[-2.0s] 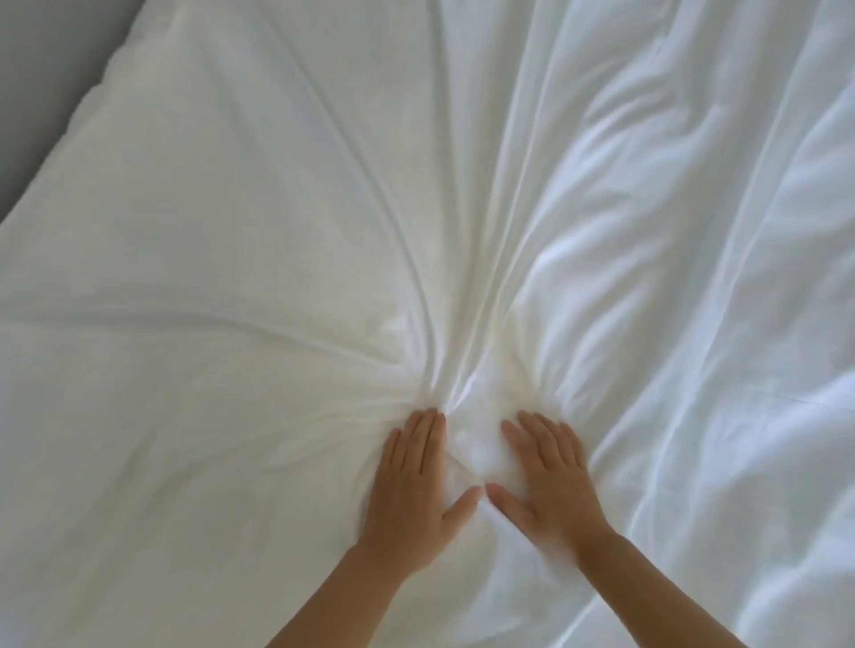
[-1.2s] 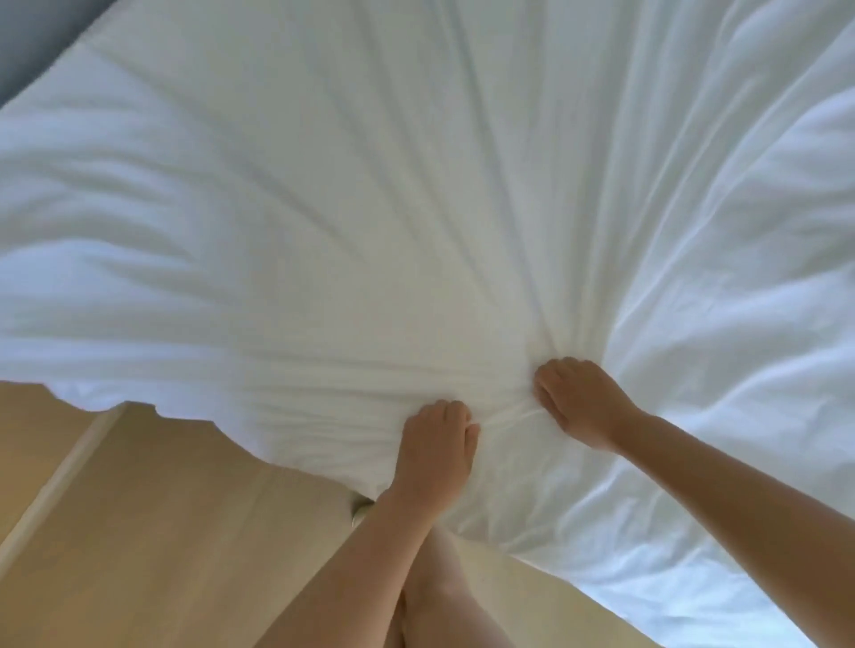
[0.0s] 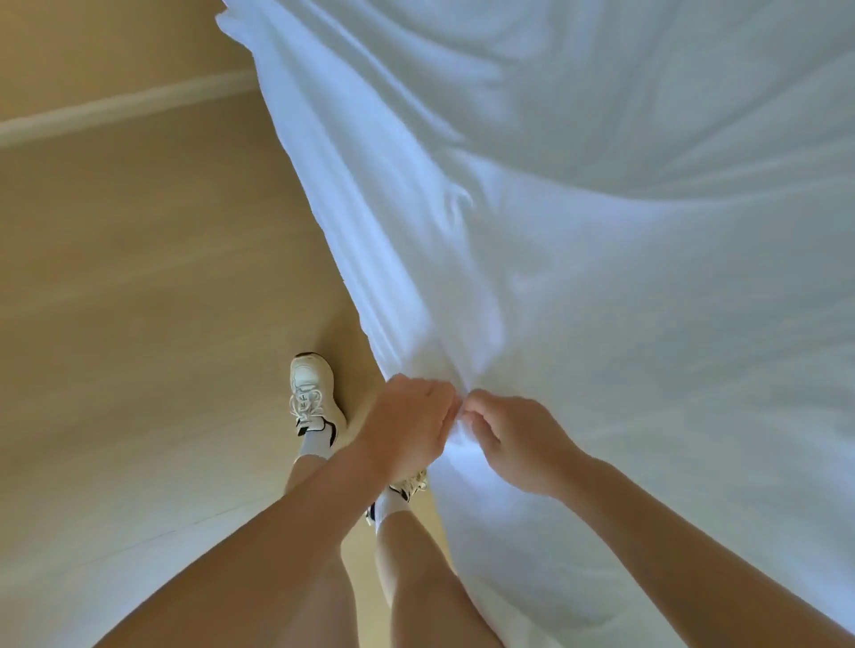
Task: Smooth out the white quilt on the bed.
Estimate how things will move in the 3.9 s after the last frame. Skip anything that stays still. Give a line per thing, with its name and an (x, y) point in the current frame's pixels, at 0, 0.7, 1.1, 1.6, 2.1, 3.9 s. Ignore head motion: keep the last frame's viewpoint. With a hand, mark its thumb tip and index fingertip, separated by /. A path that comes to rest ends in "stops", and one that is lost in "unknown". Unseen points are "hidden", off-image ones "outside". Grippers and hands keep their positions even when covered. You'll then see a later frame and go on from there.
white quilt: (601, 254) (578, 283) (573, 312) (574, 338) (581, 396) outside
left hand: (449, 395)/(439, 413) (440, 385)/(449, 388) (407, 414)/(452, 435) (418, 456)/(414, 466) (382, 518)/(397, 552) outside
right hand: (470, 407)/(466, 413) (500, 386)/(515, 408) (497, 398)/(520, 427) (453, 540)/(479, 538) (497, 612)/(506, 569) outside

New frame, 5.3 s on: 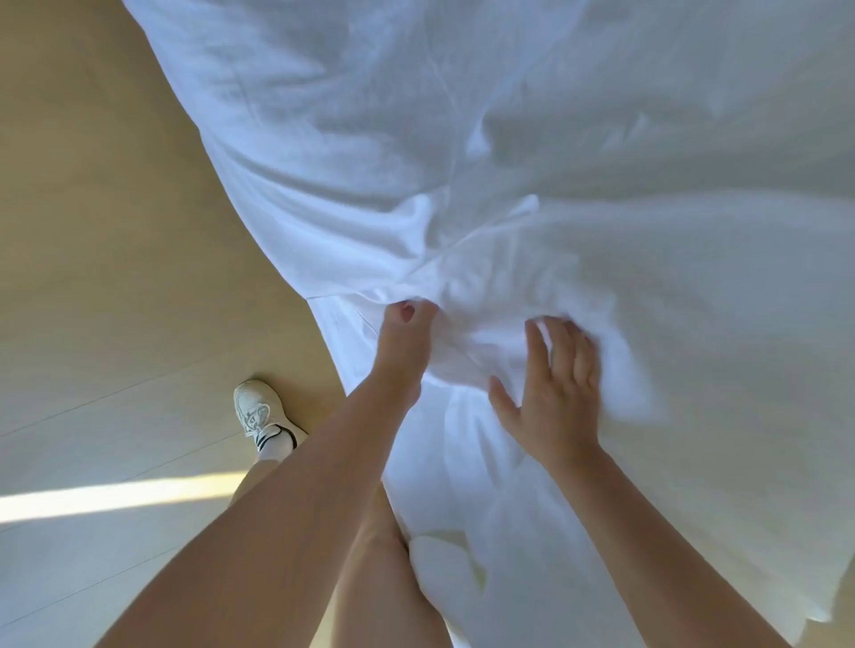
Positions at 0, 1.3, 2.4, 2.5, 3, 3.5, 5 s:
white quilt: (574, 240) (577, 291) (568, 325) (565, 340) (596, 481) (574, 473) (632, 484)
left hand: (431, 306)/(429, 310) (484, 323)/(497, 352) (462, 591)/(441, 550) (486, 595)/(455, 549) outside outside/(441, 632) (530, 493)/(535, 517)
right hand: (503, 373)/(539, 329) (581, 353)/(573, 382) (596, 549)/(632, 589) (572, 509)/(602, 547) (559, 573)/(609, 610) (541, 585)/(541, 565) (601, 572)/(609, 511)

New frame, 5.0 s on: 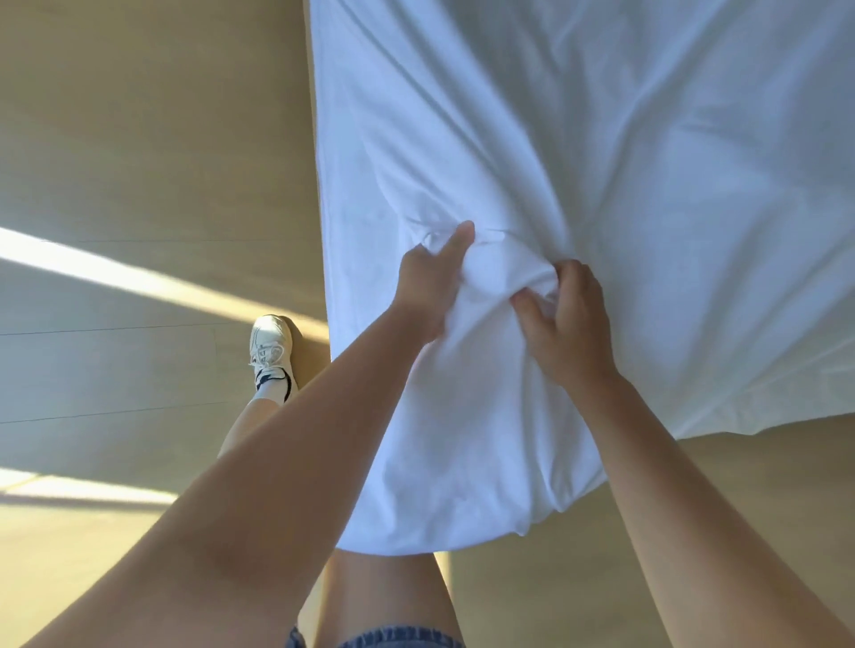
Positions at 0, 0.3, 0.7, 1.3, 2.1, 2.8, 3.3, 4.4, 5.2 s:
white quilt: (574, 220) (518, 205) (499, 174) (516, 170) (657, 202) (759, 241) outside outside outside
left hand: (473, 223)/(469, 255) (333, 250)/(313, 285) (321, 171)/(318, 202) (312, 224)/(298, 266) (584, 383)/(584, 338) (719, 404)/(792, 350) (820, 247)/(847, 193) outside (785, 379)/(748, 358)
right hand: (516, 289)/(540, 279) (429, 315)/(471, 287) (391, 246)/(401, 276) (428, 308)/(461, 342) (725, 322)/(716, 341) (853, 321)/(780, 339) outside outside outside

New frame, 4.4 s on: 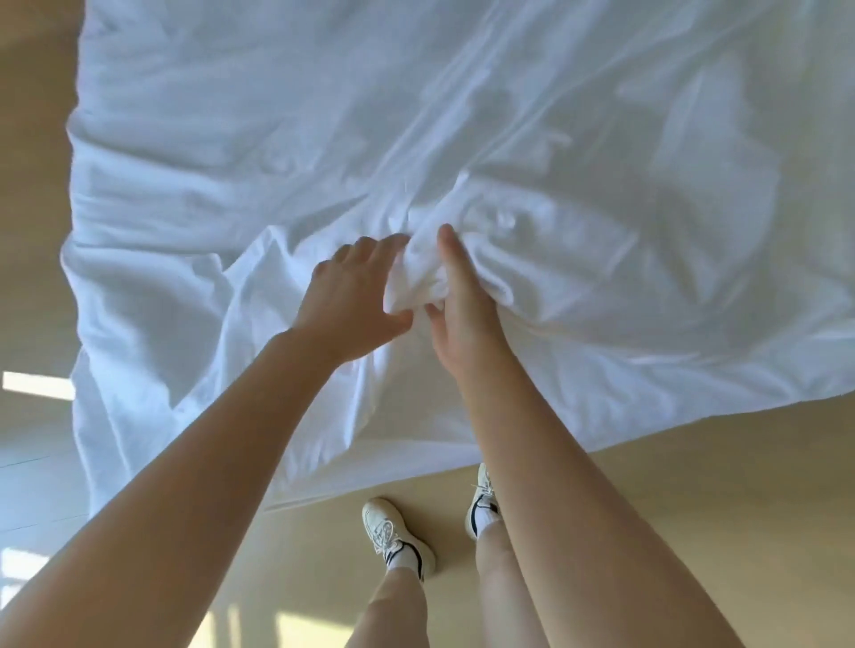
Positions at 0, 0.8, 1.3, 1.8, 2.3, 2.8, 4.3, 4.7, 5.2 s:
white quilt: (454, 194) (339, 237) (347, 253) (251, 300) (200, 336) (166, 364) (52, 385) (41, 409) (145, 337)
left hand: (406, 311)/(398, 239) (331, 362)/(292, 349) (257, 448)/(255, 418) (201, 504)/(218, 465) (129, 491)/(96, 529) (75, 562)/(79, 605) (96, 537)/(112, 520) outside/(15, 636) (120, 431)/(115, 455)
right hand: (421, 224)/(409, 228) (337, 263)/(342, 257) (360, 324)/(375, 328) (262, 474)/(261, 469) (208, 501)/(224, 493) (199, 505)/(214, 491) (104, 497)/(87, 512) (100, 515)/(81, 538) (136, 425)/(171, 428)

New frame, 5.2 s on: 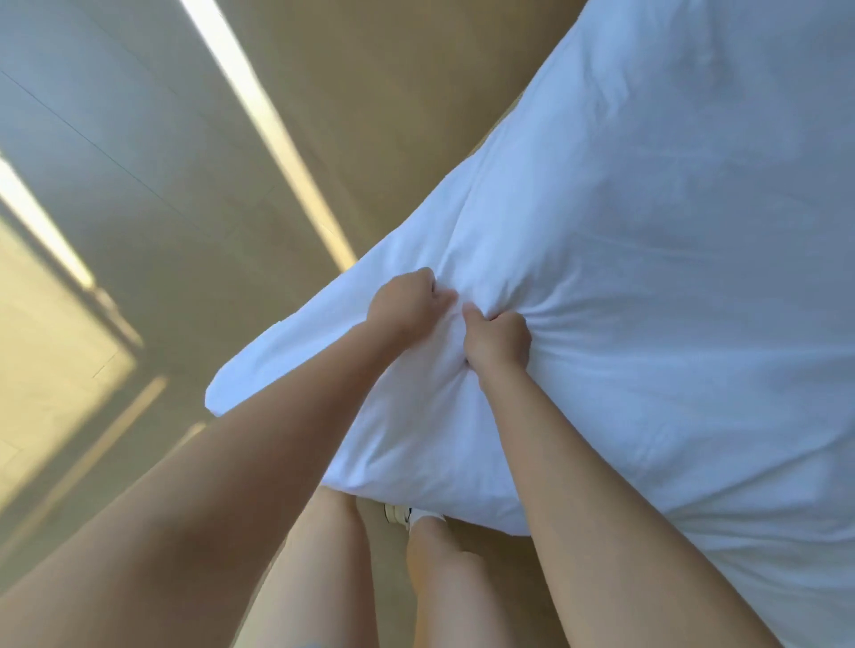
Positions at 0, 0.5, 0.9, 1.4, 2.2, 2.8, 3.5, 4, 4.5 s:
white quilt: (655, 307) (748, 291) (735, 310) (670, 261) (619, 230) (663, 171) (641, 180) (602, 201) (570, 235)
left hand: (451, 284)/(428, 301) (570, 236)/(543, 265) (530, 278)/(480, 290) (392, 197)/(359, 211) (447, 123)/(435, 135) (573, 54)/(563, 43) (548, 67)/(522, 101) (448, 142)/(433, 156) (378, 193)/(376, 223)
right hand: (468, 296)/(476, 324) (665, 328)/(660, 386) (643, 331)/(646, 347) (530, 287)/(538, 309) (493, 197)/(512, 224) (583, 119)/(587, 135) (565, 108)/(571, 136) (519, 177)/(539, 198) (536, 247)/(533, 267)

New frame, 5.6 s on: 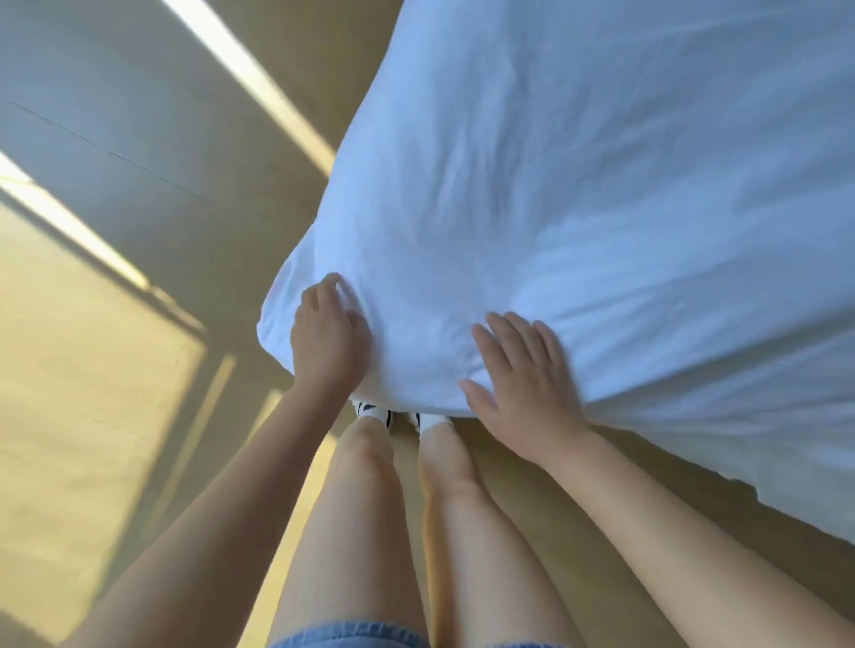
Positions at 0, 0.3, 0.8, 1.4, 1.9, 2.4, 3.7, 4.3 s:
white quilt: (601, 214) (659, 113) (659, 113) (659, 113) (659, 113) (659, 113) (659, 113) outside
left hand: (345, 308)/(335, 279) (440, 531)/(430, 514) outside outside outside outside outside outside
right hand: (471, 386)/(486, 335) (538, 570)/(547, 571) outside outside outside outside outside outside

